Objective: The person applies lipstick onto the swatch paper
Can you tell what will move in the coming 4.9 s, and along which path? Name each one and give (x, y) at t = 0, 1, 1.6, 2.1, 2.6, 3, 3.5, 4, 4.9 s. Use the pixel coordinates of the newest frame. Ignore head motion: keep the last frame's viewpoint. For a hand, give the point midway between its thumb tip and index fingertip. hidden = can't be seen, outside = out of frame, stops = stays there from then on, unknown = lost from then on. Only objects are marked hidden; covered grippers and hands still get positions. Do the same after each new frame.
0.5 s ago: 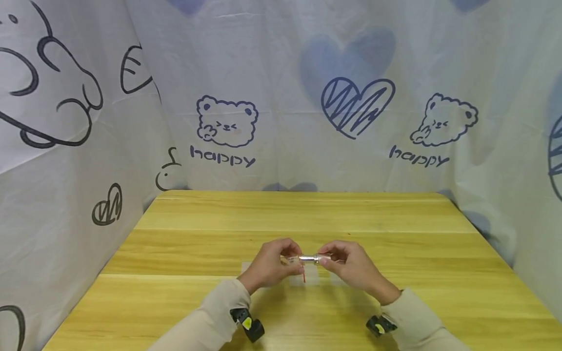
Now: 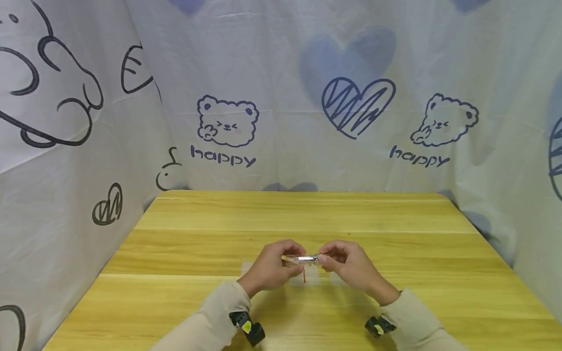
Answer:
lipstick tube with clear cap: (306, 259) (307, 260) (307, 261) (306, 262) (307, 263) (310, 265) (321, 263) (336, 255) (362, 253)
left hand: (302, 257) (304, 258) (305, 258) (305, 260) (305, 261) (305, 260) (302, 252) (291, 251) (265, 253)
right hand: (315, 253) (316, 250) (315, 252) (314, 254) (315, 257) (314, 262) (319, 261) (331, 257) (352, 250)

